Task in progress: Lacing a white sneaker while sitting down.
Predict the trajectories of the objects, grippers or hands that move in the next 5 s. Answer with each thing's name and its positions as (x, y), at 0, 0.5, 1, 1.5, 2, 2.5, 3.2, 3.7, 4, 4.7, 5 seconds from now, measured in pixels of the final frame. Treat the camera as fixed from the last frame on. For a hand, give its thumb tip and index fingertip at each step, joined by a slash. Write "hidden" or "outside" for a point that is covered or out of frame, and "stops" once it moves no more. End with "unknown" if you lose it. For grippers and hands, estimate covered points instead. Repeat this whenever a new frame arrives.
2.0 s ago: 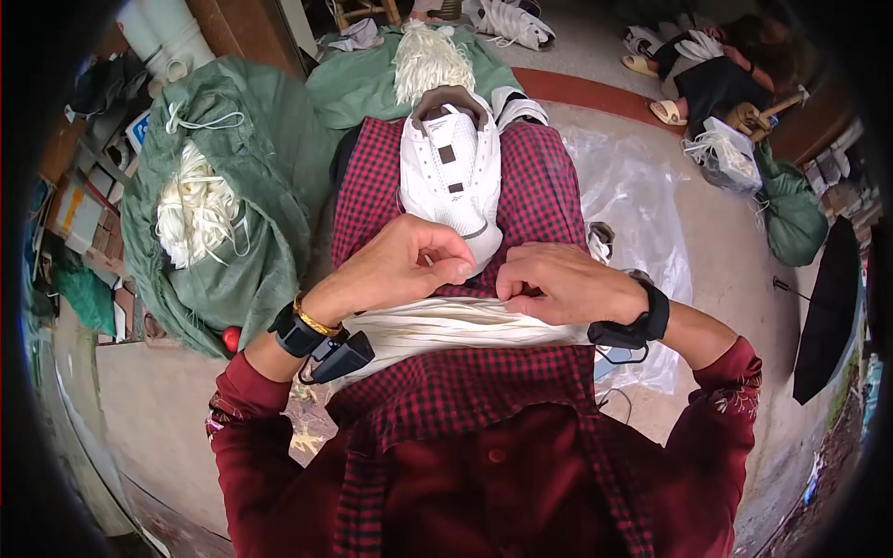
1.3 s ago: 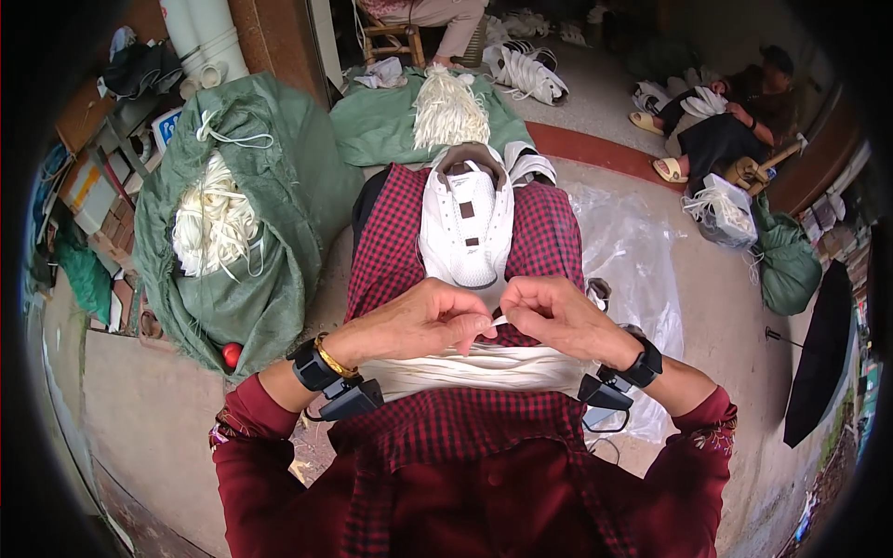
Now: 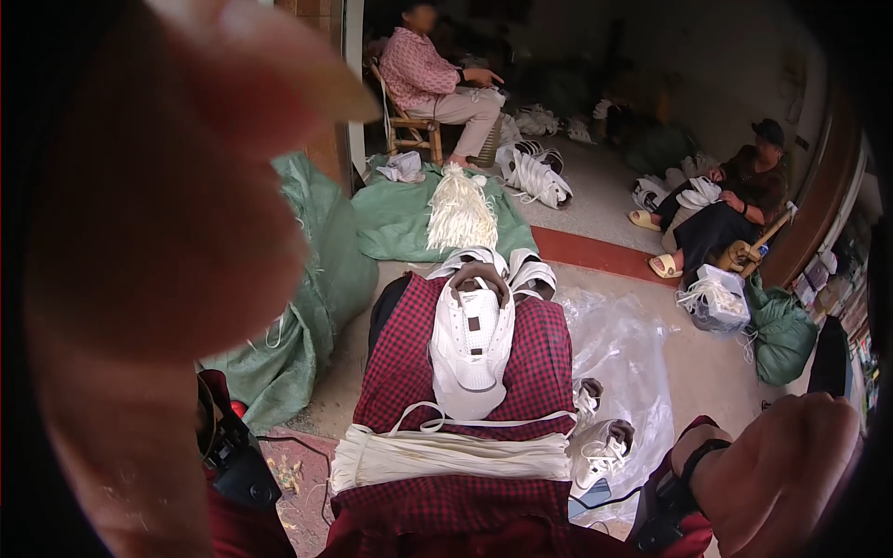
flat white shoelace: hidden hidden hidden hidden (460, 438) (484, 389) (497, 321) (487, 314) (484, 377) (519, 347) (518, 346)
left hand: (200, 370)/(200, 201) (246, 314)/(260, 234) (456, 449)/(456, 443) (454, 454)/(448, 445) (454, 450)/(443, 444) (461, 399)/(455, 410) (367, 312)/(376, 341) (522, 373)/(510, 381) (486, 376)/(475, 387) (454, 350)/(450, 350) (461, 359)/(450, 356)

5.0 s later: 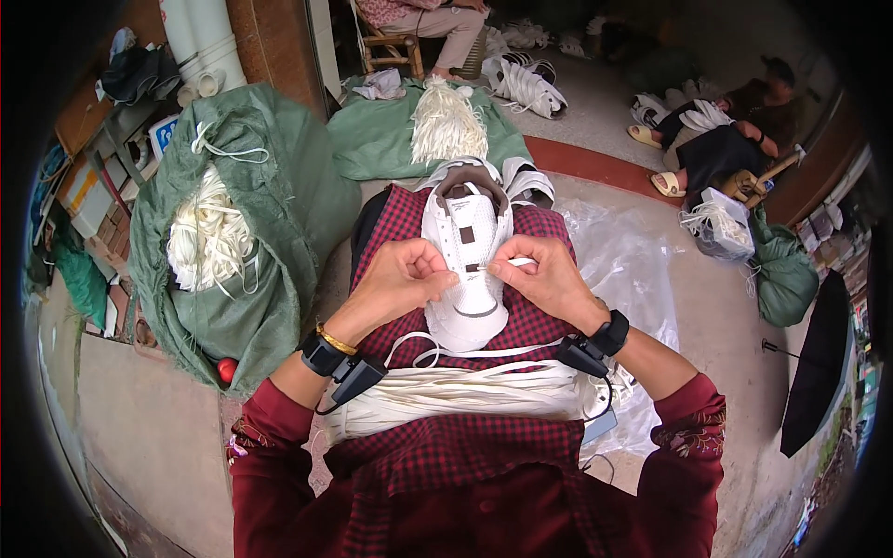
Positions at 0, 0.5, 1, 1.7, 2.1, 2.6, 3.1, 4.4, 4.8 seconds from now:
flat white shoelace: (519, 262) (506, 255) (494, 262) (465, 272) (467, 273) (364, 278) (466, 273) stops
left hand: (454, 281)/(442, 277) (450, 280)/(437, 278) (451, 279)/(437, 278) (454, 280)/(444, 275) (452, 278)/(446, 273) (91, 308)/(93, 317) (457, 197)/(445, 191) (436, 257)/(419, 243) (370, 282)/(364, 285)
right hand: (492, 267)/(496, 269) (488, 263)/(489, 260) (478, 275)/(483, 270) (482, 273)/(480, 259) (480, 278)/(479, 261) (497, 253)/(502, 233) (498, 227)/(495, 212) (504, 268)/(514, 244) (564, 258)/(571, 269)

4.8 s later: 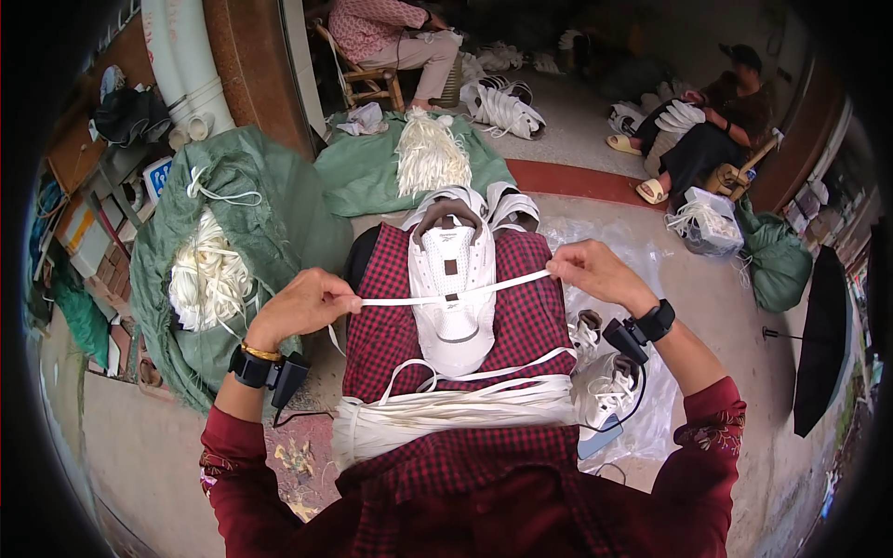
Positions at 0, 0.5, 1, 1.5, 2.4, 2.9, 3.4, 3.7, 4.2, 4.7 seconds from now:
left hand: (366, 315)/(361, 318) (422, 314)/(426, 296) (292, 303)/(300, 293) (134, 346)/(132, 338) (219, 285)/(219, 262) (417, 297)/(428, 287) (421, 294)/(425, 285) (421, 306)/(428, 294) (427, 307)/(430, 289) (427, 306)/(443, 287)
right hand: (548, 277)/(556, 286) (496, 303)/(488, 286) (595, 281)/(600, 279) (743, 290)/(745, 292) (618, 238)/(614, 231) (485, 292)/(489, 289) (488, 300)/(481, 295) (475, 292)/(477, 288) (470, 291)/(470, 280) (493, 298)/(490, 278)

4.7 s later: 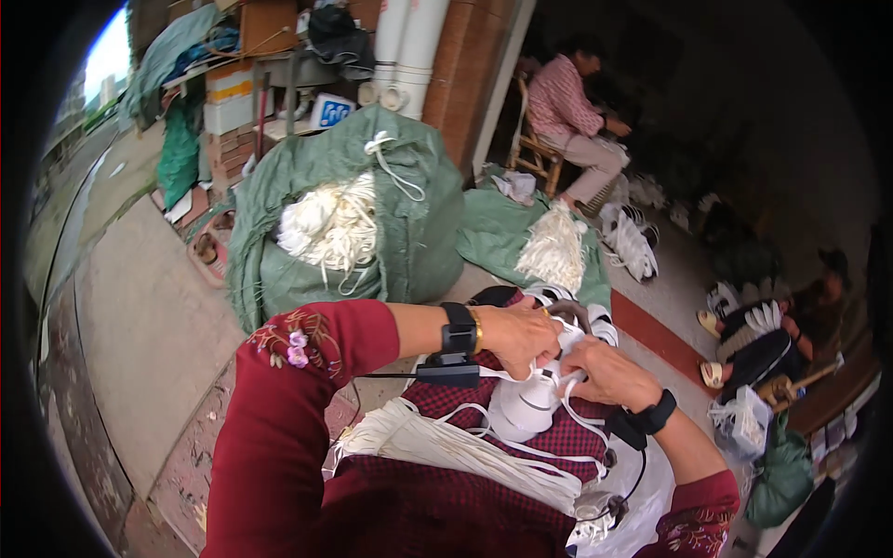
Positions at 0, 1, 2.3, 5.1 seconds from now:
flat white shoelace: (544, 377) (549, 375) (552, 372) (576, 269)
left hand: (513, 370)/(533, 363) (510, 371)/(535, 361) (552, 352)/(555, 353) outside
right hand: (565, 393)/(571, 377) (582, 382)/(567, 377) (570, 336)/(561, 343) (565, 301)/(557, 314)

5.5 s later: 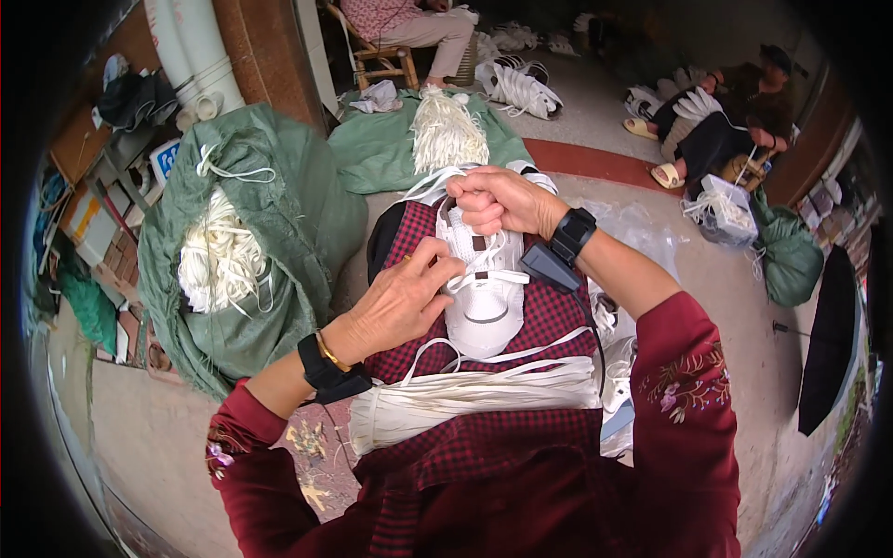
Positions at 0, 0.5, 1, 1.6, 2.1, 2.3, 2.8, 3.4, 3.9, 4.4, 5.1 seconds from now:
white sneaker: (480, 272) (485, 271) (478, 271) (476, 258) (491, 243) (477, 307) (475, 263) (478, 264) (480, 264) (480, 265) (480, 272)
flat white shoelace: (477, 271) (479, 267) (473, 271) (473, 197) (397, 260) (376, 211) (485, 262) (478, 261) (488, 260) (482, 263) (478, 269)
left hand: (446, 295)/(459, 267) (459, 311)/(455, 302) (440, 290)/(433, 272) (471, 346)/(496, 320) (479, 277)/(477, 258) (481, 265)/(468, 253) (283, 235)/(292, 234) (451, 275)/(440, 243) (462, 290)/(462, 247) (466, 273)/(464, 246) (456, 274)/(471, 263)
right hand: (456, 183)/(473, 194) (449, 187)/(471, 200) (447, 183)/(456, 203) (403, 90)/(427, 114) (412, 298)/(452, 345) (416, 242)/(442, 291) (693, 127)/(680, 138) (526, 266)/(520, 240) (556, 230)/(563, 241) (511, 262)/(517, 247) (503, 268)/(500, 261)

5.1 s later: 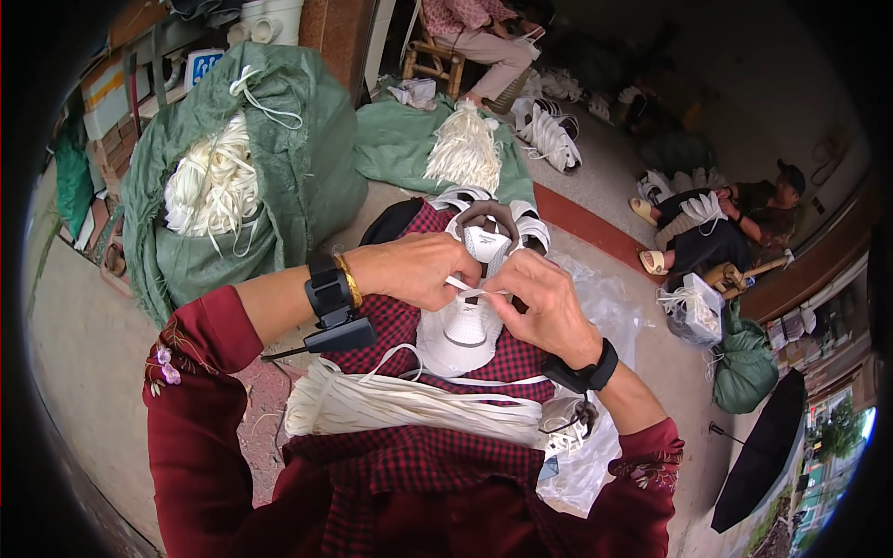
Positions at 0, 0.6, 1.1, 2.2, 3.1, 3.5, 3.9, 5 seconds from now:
flat white shoelace: (469, 290) (475, 290) (471, 283) (527, 318) (465, 293) (461, 291) (468, 296) (448, 294)
left hand: (445, 288)/(462, 282) (440, 278)/(446, 268) (401, 251)/(428, 236) (65, 209)/(64, 192) (430, 275)/(437, 270) (431, 279)/(439, 272) (442, 285)/(450, 276) (445, 275)/(435, 260)
right hand: (494, 297)/(495, 290) (528, 300)/(528, 289) (527, 289)/(522, 279) (763, 347)/(765, 341) (506, 297)/(508, 289) (494, 293)/(499, 285) (498, 294)/(492, 279) (488, 280)/(488, 282)

